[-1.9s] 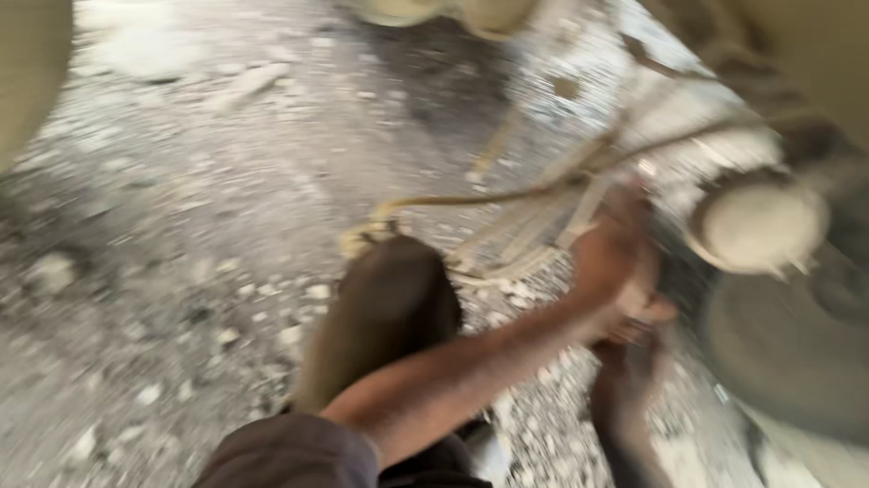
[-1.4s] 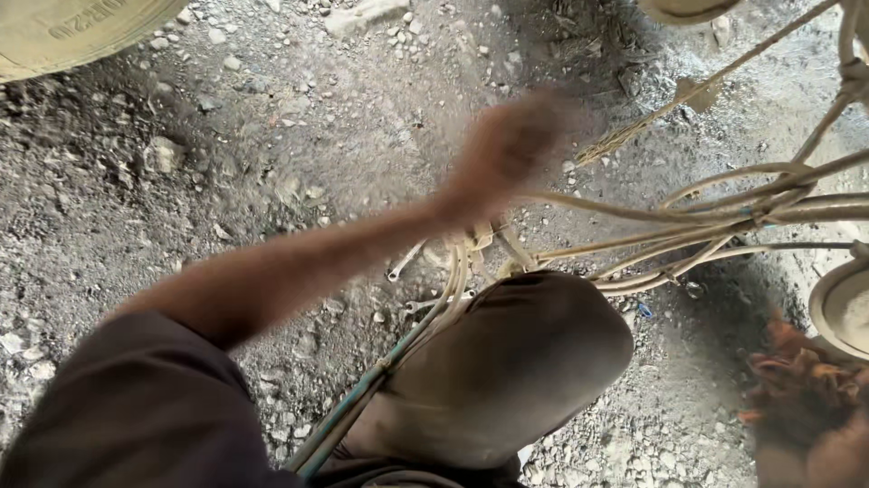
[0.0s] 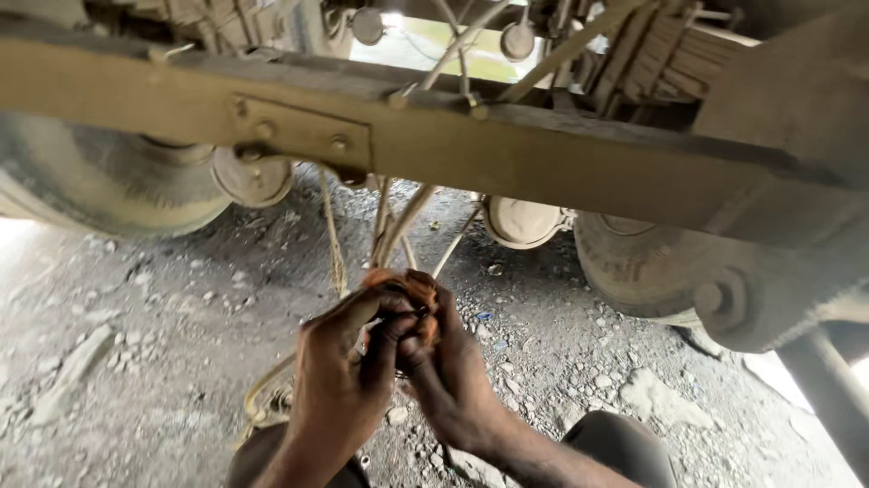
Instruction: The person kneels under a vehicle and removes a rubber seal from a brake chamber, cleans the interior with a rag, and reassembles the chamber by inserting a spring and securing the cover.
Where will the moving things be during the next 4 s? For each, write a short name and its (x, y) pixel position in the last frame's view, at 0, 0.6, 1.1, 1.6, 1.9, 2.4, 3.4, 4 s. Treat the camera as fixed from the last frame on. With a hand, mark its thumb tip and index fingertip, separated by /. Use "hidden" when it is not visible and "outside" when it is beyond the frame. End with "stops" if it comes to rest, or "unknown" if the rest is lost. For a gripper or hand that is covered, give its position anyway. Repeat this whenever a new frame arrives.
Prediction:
orange rag: (411, 298) (471, 336) (481, 344) (499, 303) (522, 300) (462, 348) (457, 313) (469, 360)
metal coil spring: hidden (447, 302) (453, 321) (476, 327) (449, 299) (420, 304) (444, 316) (428, 332)
left hand: (404, 323)/(412, 310) (439, 318)/(447, 309) (440, 308)/(454, 322) (457, 317)/(465, 319) (422, 295)/(429, 291) (460, 315)/(388, 259) (447, 315)/(440, 289) (433, 348)/(417, 307)
right hand: (413, 344)/(410, 299) (484, 284)/(449, 303) (492, 288)/(463, 299) (523, 263)/(501, 270) (564, 262)/(519, 267) (453, 324)/(436, 324) (479, 298)/(451, 295) (476, 337)/(469, 316)

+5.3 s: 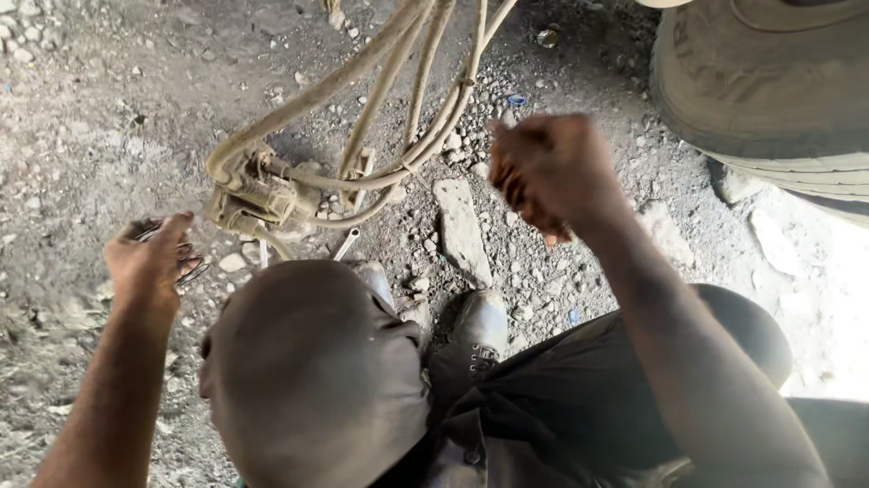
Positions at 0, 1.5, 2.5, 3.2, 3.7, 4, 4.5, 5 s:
orange rag: (525, 194) (355, 206) (195, 167) (694, 83) (778, 295) (867, 357) (742, 408) (808, 370)
metal coil spring: (170, 253) (171, 268) (233, 303) (38, 310) (196, 384) (200, 387) (112, 369) (199, 454)
metal brake chamber body with hoses: (276, 194) (276, 194) (267, 228) (299, 168) (398, 274) (404, 302) (224, 306) (402, 377)
domed metal chamber cover: (238, 214) (238, 214) (122, 151) outside (340, 66) (358, 36) (295, 222) (373, 61)
left hand: (185, 214)/(172, 219) (125, 252)/(141, 262) (197, 292)/(216, 278) (37, 401)/(46, 327) (263, 485)/(233, 384) (248, 449)/(224, 362) (107, 422)/(101, 331) outside/(247, 443)
right hand: (495, 126)/(498, 165) (323, 215)/(336, 215) (129, 161)/(160, 171) outside (742, 265)/(740, 233) (843, 333)/(824, 294) (702, 394)/(690, 364) (792, 349)/(762, 328)

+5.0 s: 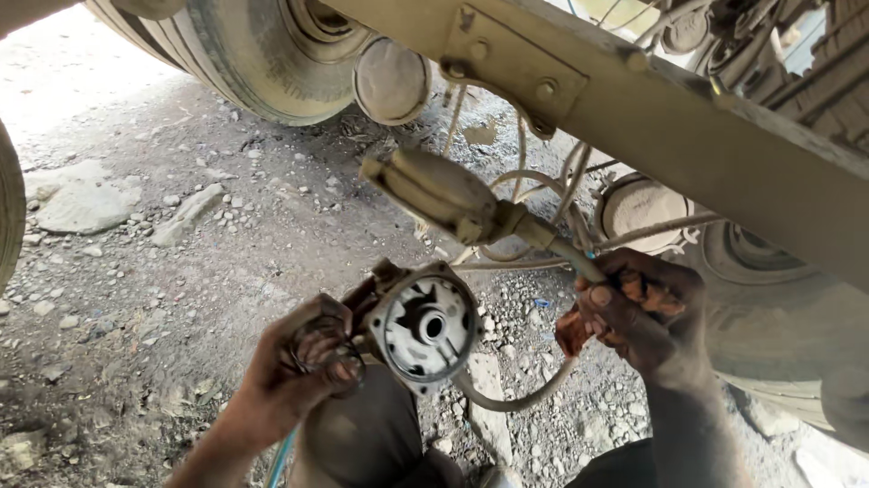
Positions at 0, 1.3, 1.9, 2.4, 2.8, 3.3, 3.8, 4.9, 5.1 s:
orange rag: (611, 309) (516, 313) (518, 323) (524, 318) (526, 319) (533, 292) (518, 300) (501, 337) (498, 341)
metal coil spring: (323, 352) (249, 265) (323, 228) (335, 232) (349, 237) (370, 241) (374, 253) hidden hidden
metal brake chamber body with hoses: (425, 327) (330, 269) (330, 269) (330, 269) (339, 271) (347, 276) (351, 279) (300, 322) (305, 324)
domed metal chamber cover: (434, 195) (418, 210) (405, 219) (407, 213) (398, 219) (387, 177) (360, 219) (357, 253) (355, 255)
left hand: (348, 362)/(352, 328) (266, 243)/(265, 246) (343, 227)/(326, 210) (258, 212)/(298, 206) (268, 235)/(323, 239) (286, 236)/(348, 238) (288, 236)/(337, 231) (278, 263)/(314, 223) (301, 253)/(323, 222)
right hand: (597, 295)/(585, 288) (493, 293)/(481, 292) (499, 298)/(490, 303) (503, 296)/(493, 295) (507, 295)/(497, 292) (523, 260)/(514, 254) (500, 278)/(492, 271) (470, 344)/(462, 318) (467, 348)/(458, 319)

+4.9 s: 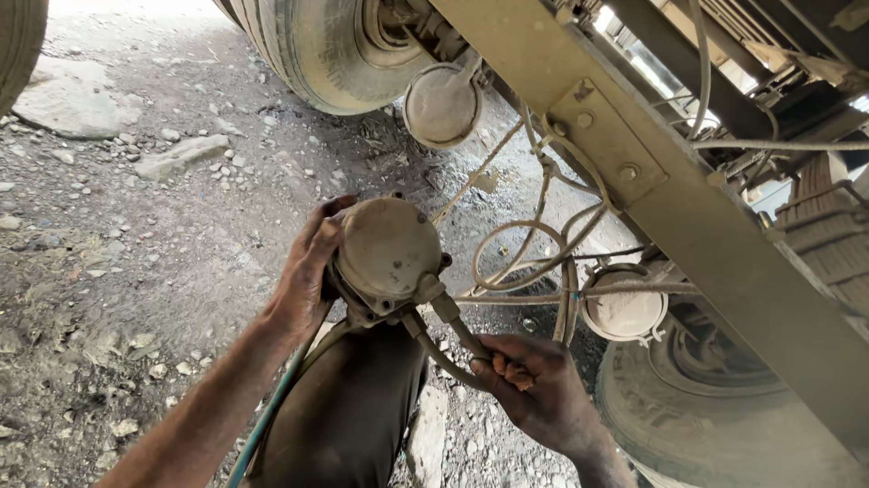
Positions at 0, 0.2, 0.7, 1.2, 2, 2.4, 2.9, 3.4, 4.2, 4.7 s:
orange rag: (512, 369) (510, 372) outside (449, 430) hidden hidden hidden hidden hidden hidden
metal coil spring: hidden hidden hidden hidden hidden (475, 303) (494, 310) hidden hidden hidden
metal brake chamber body with hoses: (367, 298) (366, 302) (374, 307) (380, 310) (395, 324) (442, 317) (472, 318) (496, 318) (475, 327) (466, 318)
domed metal chamber cover: (388, 248) (386, 249) (397, 252) (419, 254) (447, 292) (491, 294) (501, 300) (514, 308) (495, 312) (497, 303)
left hand: (331, 234)/(352, 205) (351, 230)/(361, 207) (364, 227)/(375, 208) (386, 233)/(386, 215) (427, 266)/(409, 225) (443, 375)/(422, 242) (479, 373)/(444, 250) (500, 377)/(461, 258) (490, 375)/(464, 257) (490, 365)/(474, 253)
right hand: (477, 367)/(475, 340) (475, 371)/(472, 340) (557, 416)/(557, 427) (492, 448)/(511, 421) (433, 348)/(453, 253) (487, 351)/(505, 256) (495, 354)/(524, 273) (502, 362)/(536, 287) (483, 379)/(508, 283) (473, 366)/(508, 271)

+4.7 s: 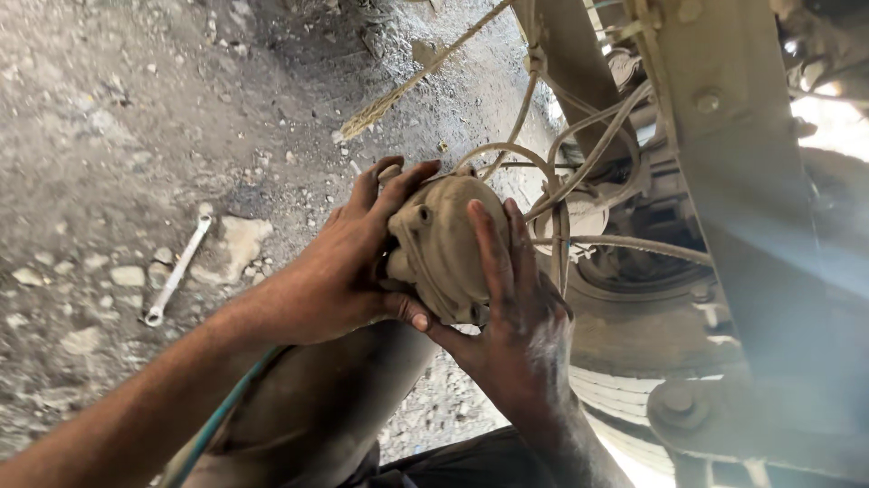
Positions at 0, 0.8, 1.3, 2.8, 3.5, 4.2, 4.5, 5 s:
metal brake chamber body with hoses: (407, 264) (403, 258) (394, 244) (431, 238) (425, 229) (410, 250) stops
domed metal chamber cover: (456, 247) (454, 239) (452, 220) (475, 227) (467, 218) (461, 229) stops
hex bolt: hidden hidden hidden outside outside (496, 149) (454, 176) (441, 176)
left hand: (435, 333)/(432, 163) (438, 335)/(428, 156) (424, 312)/(408, 138) outside outside (460, 132)/(479, 116) (405, 168)/(442, 162) (415, 170)/(431, 155)
right hand: (408, 327)/(483, 202) (431, 282)/(482, 197) (447, 257)/(484, 187) (443, 262)/(482, 194) (433, 255)/(472, 189) (447, 255)/(474, 197) stops

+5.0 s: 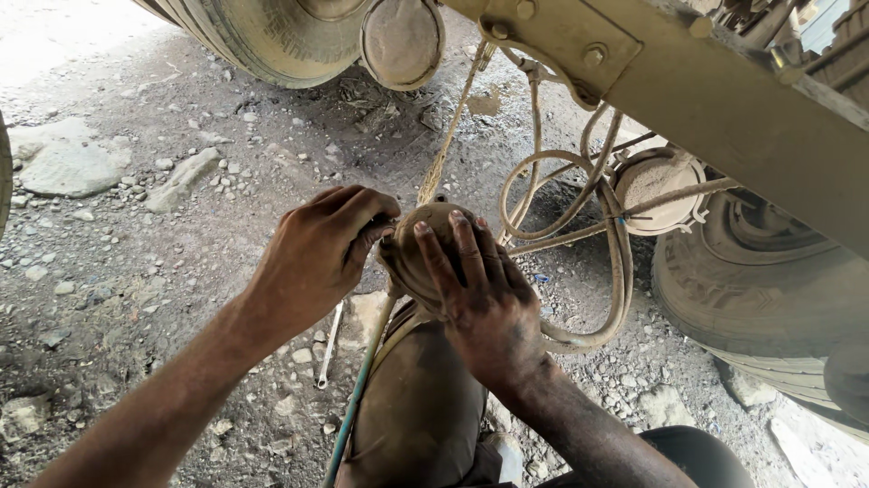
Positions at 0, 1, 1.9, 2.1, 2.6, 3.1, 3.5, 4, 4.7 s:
left hand: (382, 229)/(387, 215) (390, 248)/(391, 235) (382, 232)/(394, 220) (396, 232)/(381, 219) (390, 229)/(383, 219) (394, 231)/(386, 209) (383, 230)/(396, 218) (379, 239)/(396, 213) (392, 234)/(386, 218)
right hand: (439, 275)/(426, 229) (452, 270)/(422, 221) (442, 270)/(423, 219) (442, 268)/(424, 219) (435, 272)/(422, 219) (414, 289)/(422, 219) (413, 292)/(423, 221) (440, 276)/(417, 216) (446, 279)/(414, 219)

